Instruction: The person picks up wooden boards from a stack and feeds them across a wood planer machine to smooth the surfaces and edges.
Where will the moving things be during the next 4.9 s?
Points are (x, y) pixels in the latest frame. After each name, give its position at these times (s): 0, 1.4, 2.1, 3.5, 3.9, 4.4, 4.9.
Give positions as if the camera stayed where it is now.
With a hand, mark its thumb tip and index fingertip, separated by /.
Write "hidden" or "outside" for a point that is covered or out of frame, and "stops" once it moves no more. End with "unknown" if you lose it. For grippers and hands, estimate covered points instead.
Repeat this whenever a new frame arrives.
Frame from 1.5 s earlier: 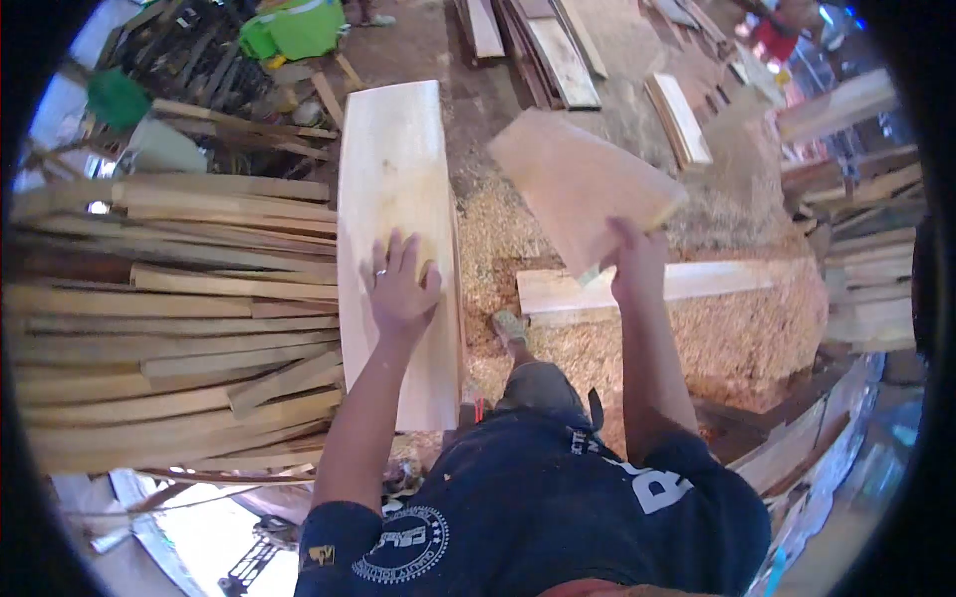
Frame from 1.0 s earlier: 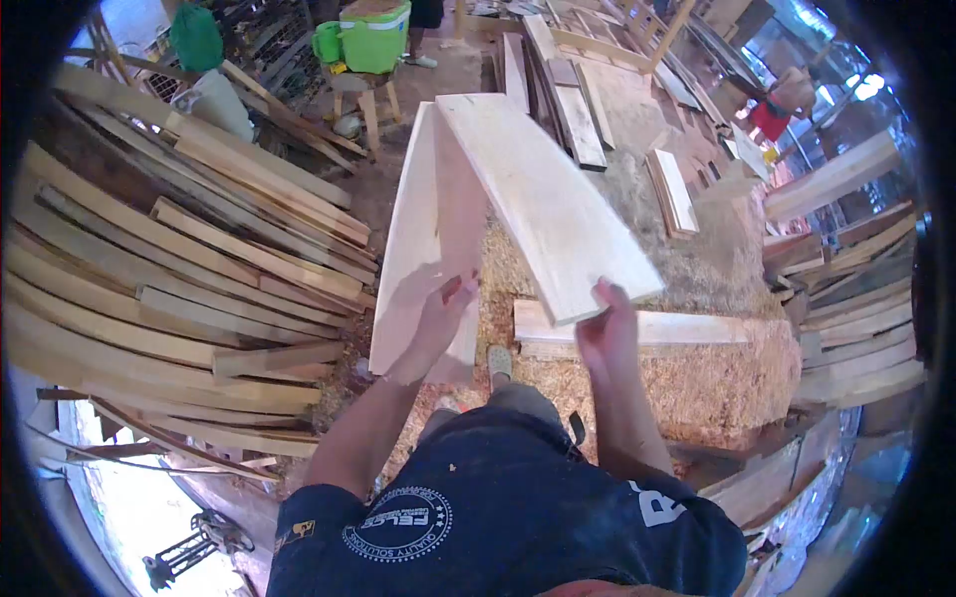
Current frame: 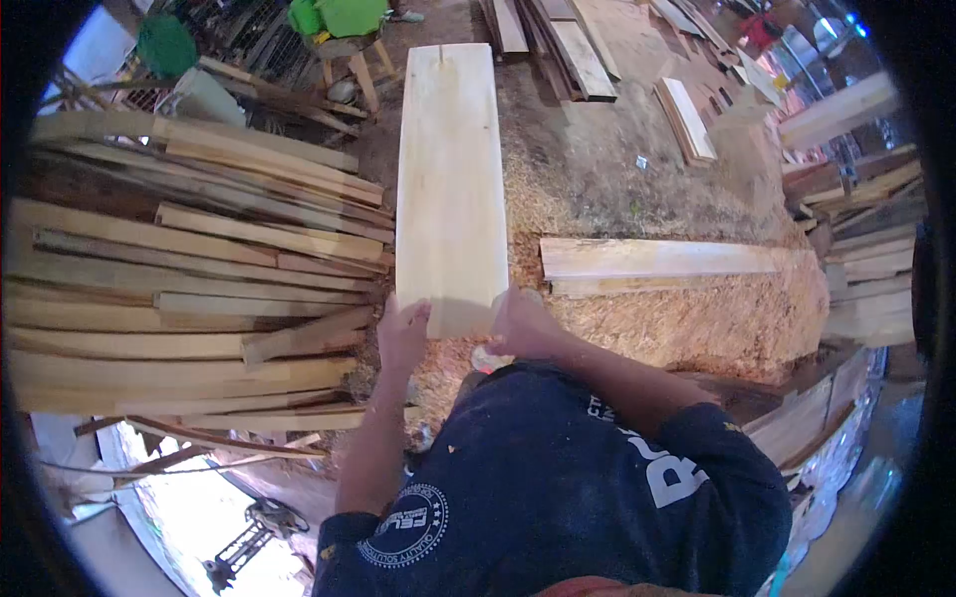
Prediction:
pale wooden board: (451, 187) (433, 183) (436, 157) stops
left hand: (425, 305)/(409, 296) (434, 269)/(404, 246) (473, 144)/(443, 128) (623, 73)/(614, 74) (678, 84)/(670, 88) (679, 80)/(672, 82) (705, 104)/(690, 102)
right hand: (490, 346)/(513, 290) (553, 317)/(539, 294) (676, 308)/(676, 310) (686, 195)/(685, 196) (727, 158)/(725, 162) (737, 134)/(736, 141) (722, 134)/(721, 138)

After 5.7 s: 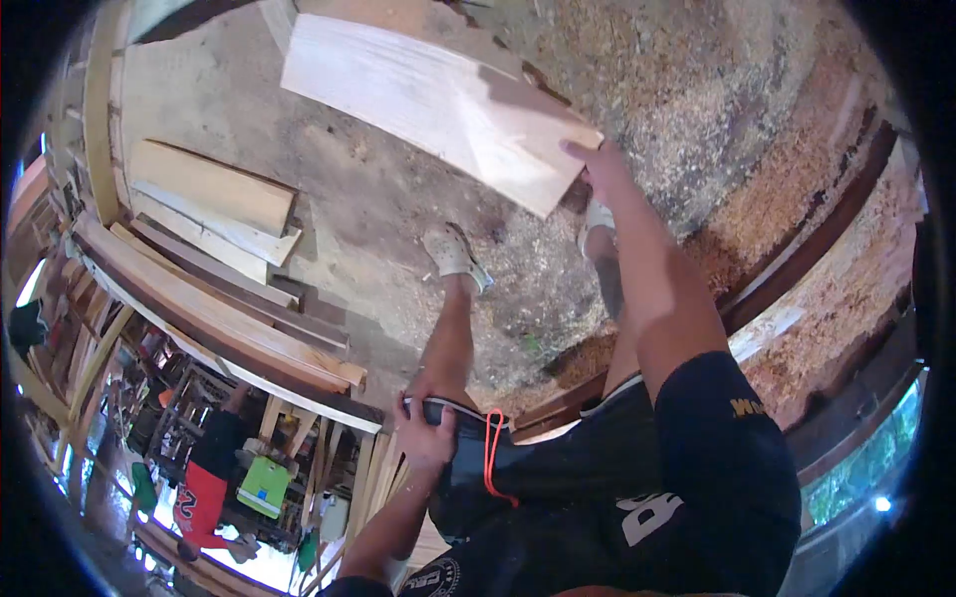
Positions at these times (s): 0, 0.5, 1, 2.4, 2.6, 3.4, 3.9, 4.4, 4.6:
pale wooden board: (441, 107) (411, 187) (520, 270) (527, 547) (533, 546) outside (631, 582) (695, 563) (653, 568)
left hand: (449, 408)/(423, 390) (430, 446)/(419, 419) (411, 506)/(418, 493) (551, 567)/(542, 557) (552, 576)/(545, 566) outside (649, 591)/(645, 591) (697, 565)/(701, 557) (662, 584)/(668, 574)
right hand: (560, 145)/(567, 138) (601, 322)/(609, 290) (617, 439)/(661, 365) outside (466, 595)/(458, 591) (429, 550)/(431, 547) (490, 527)/(487, 525) outside/(606, 588) outside

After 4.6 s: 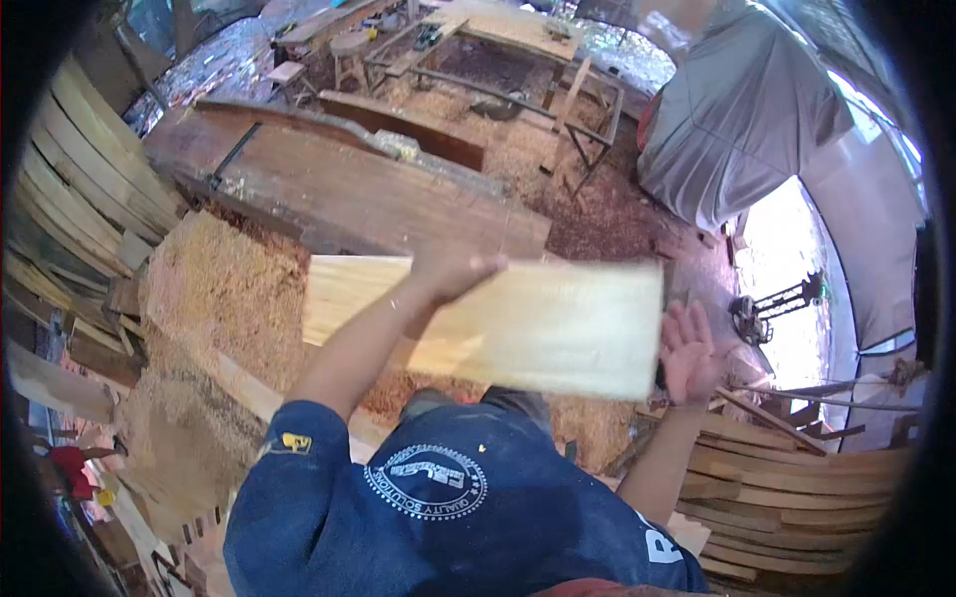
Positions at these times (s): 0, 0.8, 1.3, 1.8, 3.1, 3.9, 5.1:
pale wooden board: (485, 324) (521, 278) (421, 217) (398, 212) (392, 210) (388, 214) (414, 205)
left hand: (502, 264)/(484, 262) (569, 269)/(567, 255) (362, 397)/(364, 406) (367, 448)/(368, 455) outside (201, 593)/outside (328, 339)/(328, 341)
right hand: (734, 331)/(694, 301) (645, 315)/(631, 324) (513, 259)/(530, 267) (448, 283)/(471, 269) (426, 290)/(445, 277) (422, 290)/(442, 277) (504, 247)/(518, 243)

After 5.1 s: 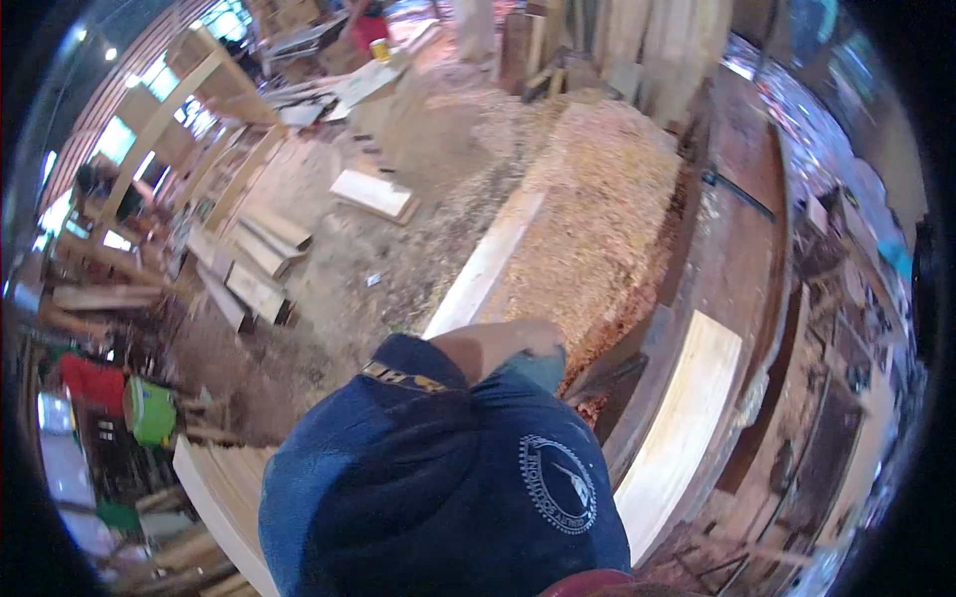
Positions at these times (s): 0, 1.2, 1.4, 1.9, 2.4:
pale wooden board: (686, 433) (731, 354) (726, 359) (737, 334) (744, 302)
left hand: (551, 355)/(550, 351) (722, 352)/(733, 338) (732, 357)/(739, 340) (742, 320)/(749, 305) (751, 289)/(755, 274)
right hand: (622, 527)/(624, 537) (681, 456)/(692, 476) (681, 453)/(688, 476) (703, 413)/(705, 431) (723, 360)/(737, 354)

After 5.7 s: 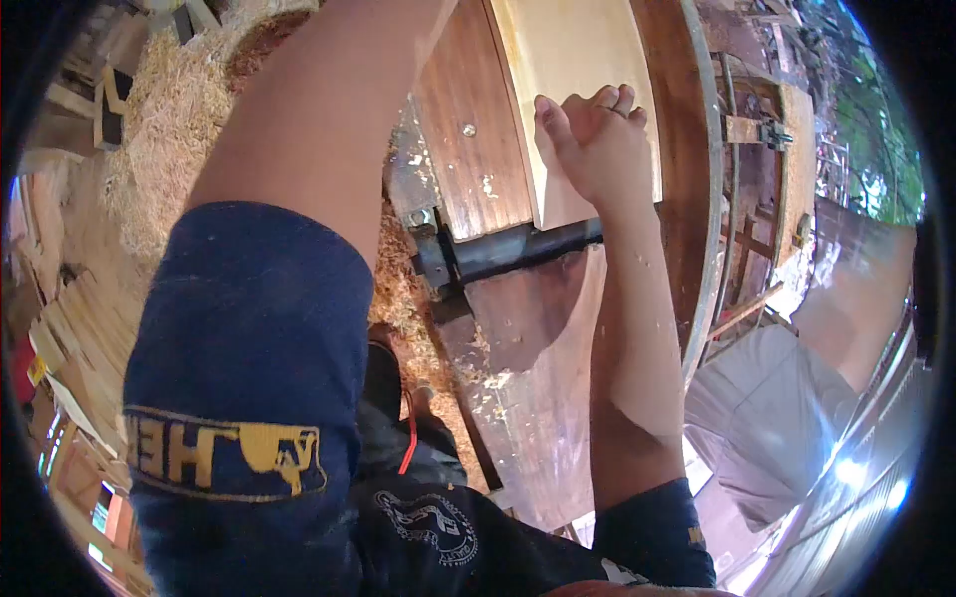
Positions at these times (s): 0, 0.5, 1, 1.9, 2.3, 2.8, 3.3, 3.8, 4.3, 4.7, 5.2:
pale wooden board: hidden (562, 2) (655, 42) (587, 535) (571, 530) (565, 474) (589, 440) (595, 442) (593, 445) (600, 429) (600, 414)

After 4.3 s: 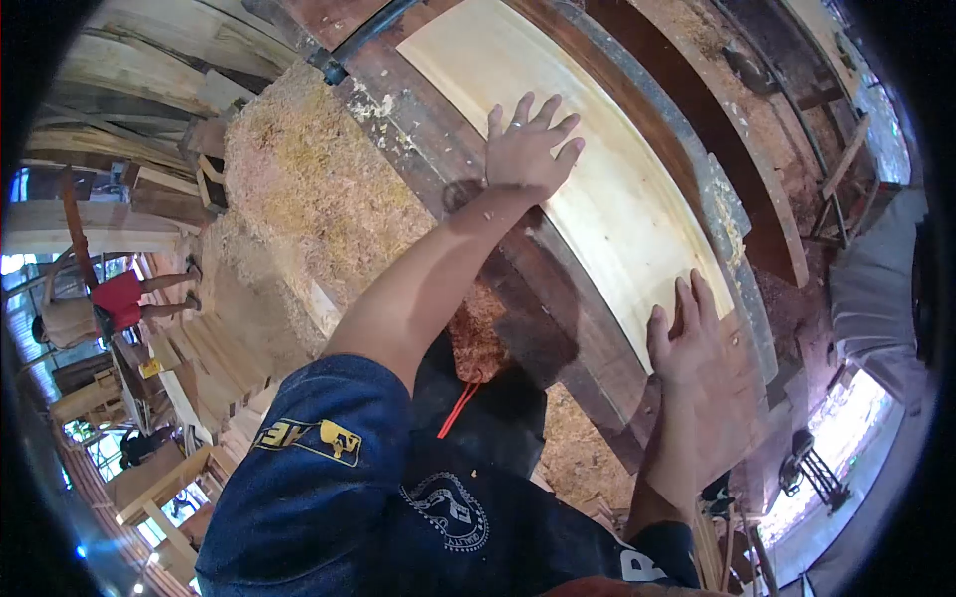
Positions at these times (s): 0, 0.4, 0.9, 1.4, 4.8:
pale wooden board: (580, 167) (549, 122) (527, 100) (508, 77) hidden
left hand: (581, 143)/(573, 114) (536, 95)/(531, 72) (517, 76)/(514, 56) (500, 60)/(498, 42) unknown
right hand: (662, 308)/(682, 282) (635, 257)/(652, 226) (617, 228)/(633, 193) (599, 204)/(616, 167) unknown

